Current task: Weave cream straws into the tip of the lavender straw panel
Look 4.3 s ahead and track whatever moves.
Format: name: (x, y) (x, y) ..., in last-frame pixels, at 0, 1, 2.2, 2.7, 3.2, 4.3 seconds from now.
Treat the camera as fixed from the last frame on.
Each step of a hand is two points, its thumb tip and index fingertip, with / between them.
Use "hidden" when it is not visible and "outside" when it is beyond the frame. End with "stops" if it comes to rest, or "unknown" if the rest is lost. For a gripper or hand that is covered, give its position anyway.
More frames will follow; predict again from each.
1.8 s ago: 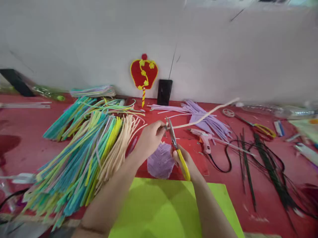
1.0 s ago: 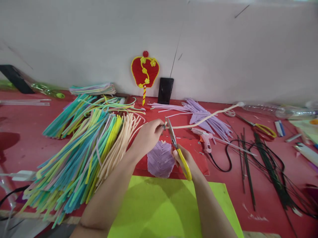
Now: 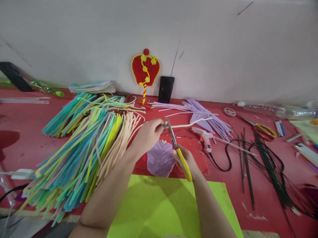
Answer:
yellow-handled scissors: (178, 150) (178, 148) (193, 140) stops
long cream straw: (191, 124) (181, 122) stops
short cream straw piece: (166, 122) (164, 123) (164, 120) (171, 127) (179, 137) (177, 138)
short cream straw piece: hidden (165, 129) (167, 124) (173, 131) hidden hidden
left hand: (162, 128)/(165, 130) (160, 128)/(163, 130) (162, 125)/(164, 128) (169, 131)/(170, 133) (179, 140)/(180, 142) (175, 140)/(178, 141)
right hand: (170, 150)/(174, 155) (169, 149)/(177, 157) (217, 136)/(204, 131) (189, 138)/(187, 136) (181, 139)/(180, 140) (178, 141)/(180, 140)

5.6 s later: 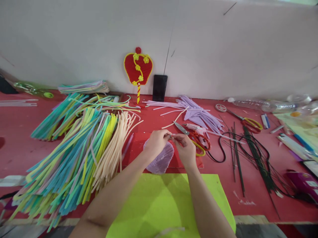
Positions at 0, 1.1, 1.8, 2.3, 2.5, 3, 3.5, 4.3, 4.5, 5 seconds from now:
short cream straw piece: (172, 136) (159, 138) stops
left hand: (169, 136)/(174, 136) (157, 147)/(154, 138) (155, 145)/(155, 137) (155, 144)/(157, 139) (155, 144)/(156, 138) (155, 142)/(156, 139) (156, 140)/(156, 140) stops
right hand: (173, 139)/(173, 137) (162, 138)/(162, 138) (160, 140)/(160, 140) (161, 139)/(160, 140) (161, 138)/(160, 140) (162, 137)/(161, 138) (164, 135)/(163, 137) (162, 138)/(160, 139) stops

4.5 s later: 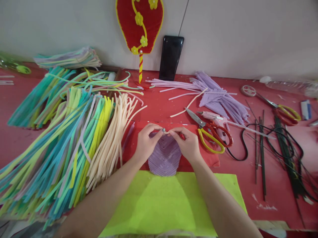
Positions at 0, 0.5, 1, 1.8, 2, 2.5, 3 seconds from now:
right hand: (170, 131)/(169, 132) (169, 132)/(168, 132) (166, 132)/(166, 133) (167, 131)/(167, 133) (166, 132)/(167, 133) (166, 132)/(167, 134) (233, 129)/(233, 129)

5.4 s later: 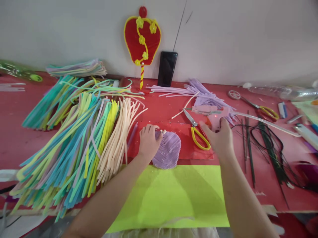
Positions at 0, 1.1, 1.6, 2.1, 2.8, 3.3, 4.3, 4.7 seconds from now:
pink hot glue gun: (213, 115) (189, 122) stops
left hand: (160, 134)/(159, 130) (161, 134)/(161, 131) (161, 132)/(160, 129) (161, 133)/(164, 128) (173, 146)/(167, 133) unknown
right hand: (200, 124)/(212, 127) (183, 131)/(191, 134) stops

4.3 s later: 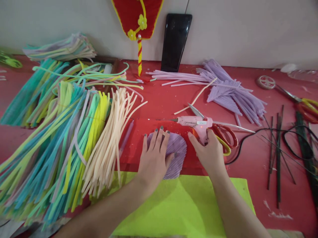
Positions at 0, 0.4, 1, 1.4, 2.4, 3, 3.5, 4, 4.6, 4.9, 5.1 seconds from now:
pink hot glue gun: (198, 124) (197, 125) (197, 124) (197, 124) (198, 124) (200, 124) (200, 124) (203, 124) (196, 130) stops
left hand: (172, 151)/(168, 134) (171, 155)/(165, 135) (172, 154)/(166, 136) (172, 155)/(165, 137) (172, 156)/(166, 135) (168, 154)/(166, 140) (161, 136)/(163, 134) (171, 144)/(171, 146) (176, 147)/(177, 147) (175, 149)/(179, 148) (175, 149)/(180, 149)
right hand: (190, 134)/(202, 141) (189, 134)/(202, 142) (189, 134)/(202, 141) (189, 134)/(203, 142) (190, 134)/(202, 141) (191, 134)/(204, 139) (191, 134)/(204, 140) (186, 138)/(197, 137) (182, 143)/(187, 138) stops

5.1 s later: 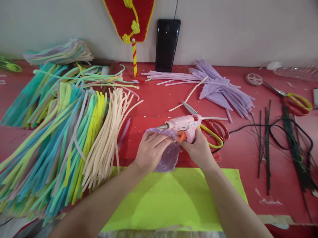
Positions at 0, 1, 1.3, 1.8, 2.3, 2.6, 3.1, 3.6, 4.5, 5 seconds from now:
short cream straw piece: (176, 140) (167, 143) stops
left hand: (169, 142)/(174, 142) (164, 146)/(168, 146) stops
right hand: (175, 138)/(181, 132) (178, 136)/(192, 134) (180, 135)/(191, 134) (181, 135)/(190, 136) (184, 136)/(190, 136) (182, 136)/(189, 136) (184, 137)/(190, 138) (186, 138)/(193, 138) (188, 139)/(193, 139) (189, 140)/(195, 141)

